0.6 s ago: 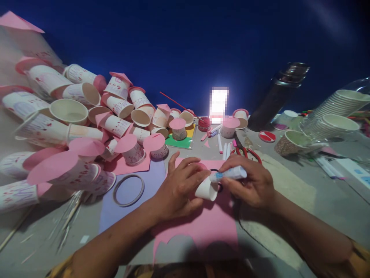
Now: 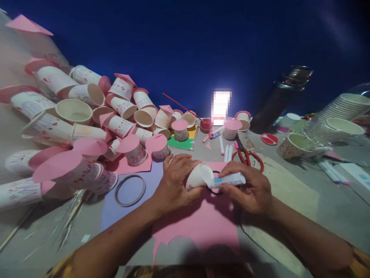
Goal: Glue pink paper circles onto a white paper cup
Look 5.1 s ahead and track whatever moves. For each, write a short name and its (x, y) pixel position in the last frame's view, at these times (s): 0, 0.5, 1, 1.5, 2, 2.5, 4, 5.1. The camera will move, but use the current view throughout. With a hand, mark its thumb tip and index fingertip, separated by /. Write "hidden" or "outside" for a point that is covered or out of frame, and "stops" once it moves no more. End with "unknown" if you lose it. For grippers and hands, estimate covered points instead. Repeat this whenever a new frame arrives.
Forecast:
white paper cup: (199, 177) (202, 184) (201, 179) (205, 187) (199, 190) (207, 190) (197, 182) (188, 145)
white and blue glue tube: (229, 180) (229, 191) (235, 178) (230, 181) (226, 201) (233, 166) (220, 170) (208, 162)
left hand: (198, 185)/(203, 167) (200, 195)/(209, 177) (199, 190)/(207, 169) (200, 195)/(210, 177) (203, 200)/(203, 190) (207, 201)/(216, 178) (205, 194)/(203, 187) (217, 161)/(211, 158)
right hand: (221, 183)/(222, 180) (220, 195)/(217, 192) (227, 181)/(226, 181) (220, 184)/(219, 179) (217, 202)/(215, 203) (225, 167)/(227, 167) (212, 176)/(212, 175) (216, 169)/(216, 166)

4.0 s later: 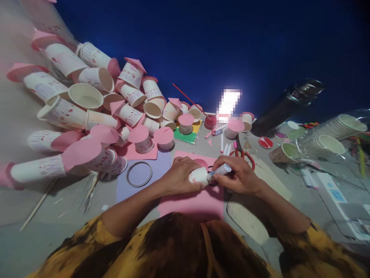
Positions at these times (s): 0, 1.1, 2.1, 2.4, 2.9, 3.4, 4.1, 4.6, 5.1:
white paper cup: (199, 176) (196, 146) (195, 149) (195, 148) (196, 151) (202, 157) (201, 157) (200, 154) (189, 143)
white and blue glue tube: (220, 171) (211, 162) (230, 152) (217, 142) (213, 150) (217, 139) (214, 151) (223, 146) (228, 154)
left hand: (204, 186)/(203, 179) (219, 165)/(214, 159) (199, 159)/(188, 145) (197, 155)/(196, 137) (201, 157)/(201, 147) (207, 164)/(206, 150) (206, 165)/(207, 152) (205, 163)/(205, 148) (193, 150)/(192, 136)
right hand: (213, 175)/(213, 174) (217, 170)/(216, 165) (229, 152)/(230, 149) (216, 143)/(215, 139) (213, 153)/(211, 149) (216, 138)/(214, 138) (213, 153)/(210, 151) (221, 145)/(220, 148) (230, 153)/(229, 151)

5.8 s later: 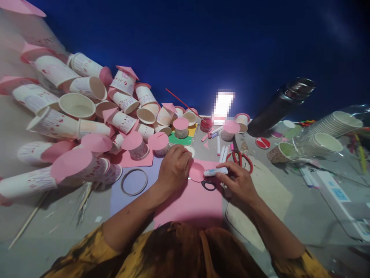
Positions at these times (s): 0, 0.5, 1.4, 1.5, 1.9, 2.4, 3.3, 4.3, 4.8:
white and blue glue tube: (216, 172) (215, 171) (212, 170) (211, 169) (218, 164) (209, 172) (213, 168) (211, 170) (211, 172)
pink paper circle: (197, 171) (200, 174) (203, 171) (203, 171) (209, 168) (203, 173) (206, 170) (203, 171) (202, 173)
left hand: (188, 157)/(194, 159) (195, 169)/(199, 170) (198, 153)/(207, 158) (196, 152)/(209, 159) (191, 153)/(208, 157) (189, 151)/(206, 156) (195, 161)/(206, 154) (190, 156)/(209, 159) (187, 152)/(203, 157)

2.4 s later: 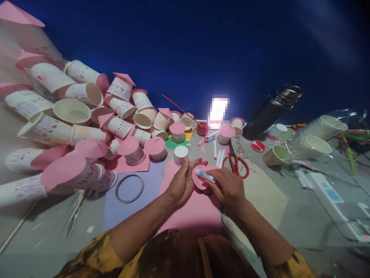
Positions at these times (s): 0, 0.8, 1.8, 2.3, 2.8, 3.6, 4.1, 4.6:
white and blue glue tube: (206, 176) (209, 173) (208, 174) (208, 176) (211, 171) (221, 166) (211, 168) hidden
pink paper circle: (200, 178) (203, 174) (200, 176) (199, 178) (200, 174) (194, 176) (159, 169) (149, 167)
left hand: (186, 156)/(202, 160) (192, 166)/(202, 158) (187, 160)/(206, 164) (183, 156)/(200, 161) (197, 166)/(202, 162) (198, 167)/(206, 167) (150, 155)/(163, 152) (135, 153)/(155, 149)
right hand: (206, 179)/(204, 172) (211, 177)/(210, 170) (209, 178)/(207, 171) (210, 180)/(207, 175) (212, 176)/(210, 170) (224, 166)/(222, 165) (212, 170)/(213, 167) (179, 168)/(183, 153)

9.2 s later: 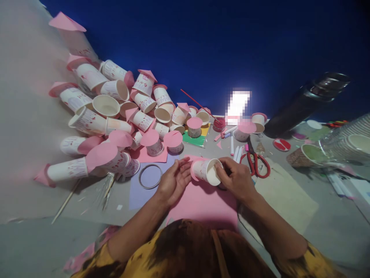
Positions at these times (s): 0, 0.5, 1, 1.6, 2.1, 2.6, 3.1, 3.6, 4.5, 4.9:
white paper cup: (208, 171) (203, 178) (200, 183) (201, 183) (202, 179) (205, 178) (205, 177) (209, 175) (228, 161) (229, 164)
pink paper circle: (196, 171) (192, 176) (192, 176) (192, 176) (196, 171) (198, 169) (197, 169) (200, 169) (212, 156) (213, 158)
left hand: (178, 159)/(189, 159) (185, 159)/(200, 161) (190, 161)/(203, 166) (189, 160)/(204, 164) (180, 160)/(195, 158) (184, 158)/(201, 159) (185, 158)/(201, 158) (191, 160)/(201, 156) (214, 159)/(210, 139) (212, 160)/(212, 139)
right hand: (218, 165)/(214, 166) (212, 170)/(209, 171) (210, 173)/(207, 176) (211, 173)/(207, 176) (213, 173)/(210, 171) (216, 169)/(213, 170) (216, 169)/(212, 170) (220, 167)/(216, 170) (218, 163)/(217, 164) (217, 166)/(216, 168)

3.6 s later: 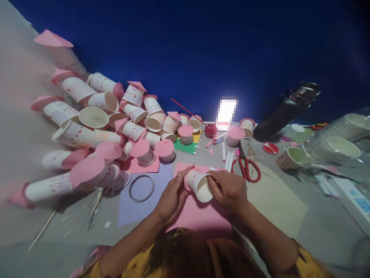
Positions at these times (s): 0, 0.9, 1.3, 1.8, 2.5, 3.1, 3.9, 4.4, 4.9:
white paper cup: (200, 185) (218, 170) (220, 173) (218, 177) (204, 180) (201, 175) (201, 174) (197, 172) (196, 173)
pink paper circle: (191, 180) (202, 166) (204, 168) (204, 170) (204, 168) (201, 164) (201, 164) (198, 161) (197, 163)
left hand: (182, 171)/(192, 166) (202, 170)/(199, 149) (200, 172)/(201, 149) (212, 188)/(209, 163) (203, 177)/(204, 161) (196, 167)/(196, 152) (199, 168)/(198, 154) (202, 168)/(190, 148) (195, 171)/(188, 150)
right hand: (211, 177)/(207, 180) (208, 173)/(208, 173) (207, 176)/(207, 177) (205, 180)/(206, 188) (206, 174)/(208, 158) (212, 166)/(210, 157) (208, 168)/(206, 158) (216, 162)/(215, 154) (197, 169)/(196, 155)

